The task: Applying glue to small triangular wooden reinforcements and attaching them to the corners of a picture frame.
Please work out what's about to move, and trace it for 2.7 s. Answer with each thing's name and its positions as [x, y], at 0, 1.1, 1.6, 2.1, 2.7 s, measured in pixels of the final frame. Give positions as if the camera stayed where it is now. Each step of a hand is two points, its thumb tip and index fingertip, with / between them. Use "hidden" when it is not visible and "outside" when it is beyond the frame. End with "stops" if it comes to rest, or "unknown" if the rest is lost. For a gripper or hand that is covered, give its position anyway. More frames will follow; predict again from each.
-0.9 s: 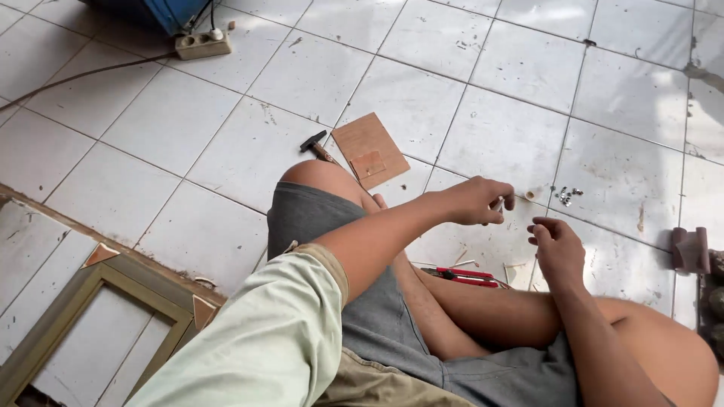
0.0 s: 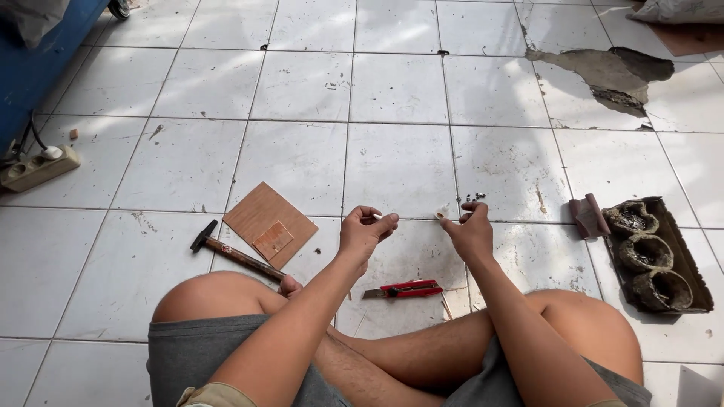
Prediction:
small white glue bottle: [446, 213] [410, 237] [416, 240] [434, 220] [703, 244]
tiny glue bottle cap: [377, 216] [405, 225] [413, 224] hidden hidden
left hand: [394, 218]/[381, 218] [405, 222]/[405, 221] [414, 223]/[420, 224] [391, 211]/[390, 211] [428, 260]/[426, 249]
right hand: [442, 221]/[466, 207] [407, 248]/[402, 241] [425, 249]/[418, 245] [436, 217]/[424, 205] [700, 249]/[715, 239]

